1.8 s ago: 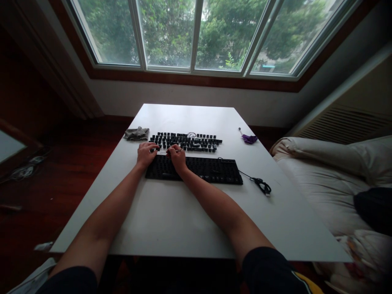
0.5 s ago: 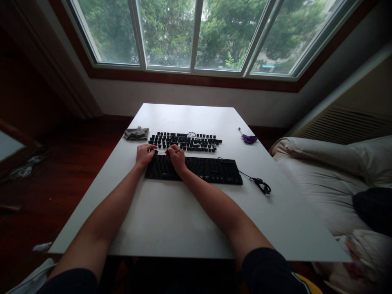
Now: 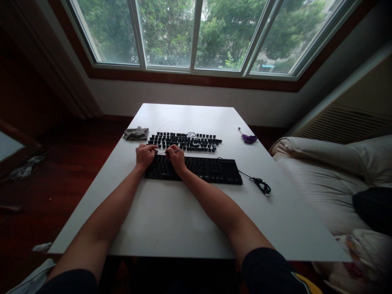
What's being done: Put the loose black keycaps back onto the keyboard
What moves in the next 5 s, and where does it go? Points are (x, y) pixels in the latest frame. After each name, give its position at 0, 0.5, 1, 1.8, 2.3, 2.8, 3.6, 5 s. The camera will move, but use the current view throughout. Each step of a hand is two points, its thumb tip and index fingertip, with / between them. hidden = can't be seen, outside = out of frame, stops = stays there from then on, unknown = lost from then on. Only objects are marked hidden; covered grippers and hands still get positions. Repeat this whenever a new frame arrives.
left hand: (153, 150)/(158, 148) (150, 149)/(154, 145) (152, 150)/(157, 147) (147, 149)/(150, 145) (144, 150)/(148, 146) (148, 150)/(153, 145) (153, 152)/(159, 149) (155, 152)/(159, 149)

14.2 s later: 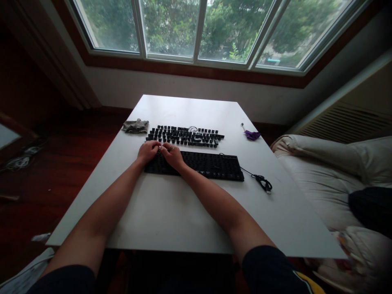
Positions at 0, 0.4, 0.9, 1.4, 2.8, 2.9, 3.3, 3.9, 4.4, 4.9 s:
small keycap puller: (162, 150) (162, 151) (165, 150) (173, 144) (185, 155) (187, 159) (186, 159) (184, 155) (182, 161) (181, 161)
left hand: (158, 147)/(161, 146) (158, 147)/(161, 146) (156, 146)/(160, 145) (152, 144)/(156, 143) (158, 148)/(162, 149) (162, 150)/(166, 151) (172, 171)/(174, 168) stops
right hand: (162, 147)/(161, 152) (161, 147)/(161, 152) (165, 143)/(164, 148) (172, 140)/(173, 140) (187, 146)/(181, 145) (188, 151)/(185, 147) (187, 152)/(186, 148) (187, 151)/(187, 149) (186, 154)/(184, 155) (182, 154)/(182, 159)

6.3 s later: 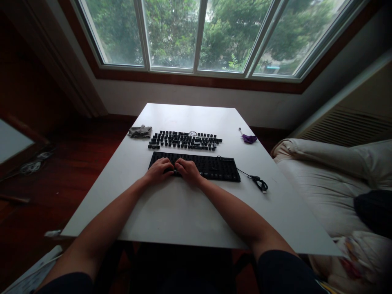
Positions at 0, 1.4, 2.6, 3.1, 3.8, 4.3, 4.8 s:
long black spacebar keycap: (177, 172) (177, 172) hidden (175, 171) (174, 168) (173, 163) (172, 162)
left hand: (173, 172)/(173, 170) (173, 174)/(174, 170) (174, 172)/(172, 171) (173, 172)/(174, 170) (172, 169)/(173, 167) (168, 164)/(171, 161) (165, 163)/(168, 160)
right hand: (177, 165)/(176, 168) (180, 154)/(179, 163) (172, 170)/(175, 172) (177, 165)/(177, 167) (177, 165)/(176, 166) (180, 162)/(179, 163) (182, 161)/(180, 162)

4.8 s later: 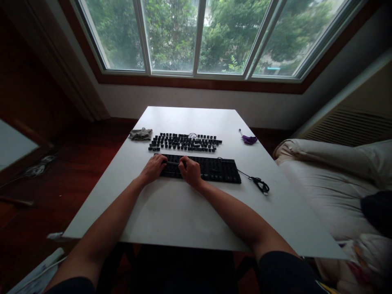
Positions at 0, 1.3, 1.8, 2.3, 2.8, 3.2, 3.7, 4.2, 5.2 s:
long black spacebar keycap: (171, 163) (169, 157) (172, 150) stops
left hand: (165, 164)/(167, 162) (165, 160)/(166, 158) (170, 151)/(171, 148) (171, 151)/(171, 149) (171, 150)/(171, 149) (172, 149)/(171, 149) (171, 150)/(172, 149) (171, 150)/(172, 149) (163, 148)/(166, 148)

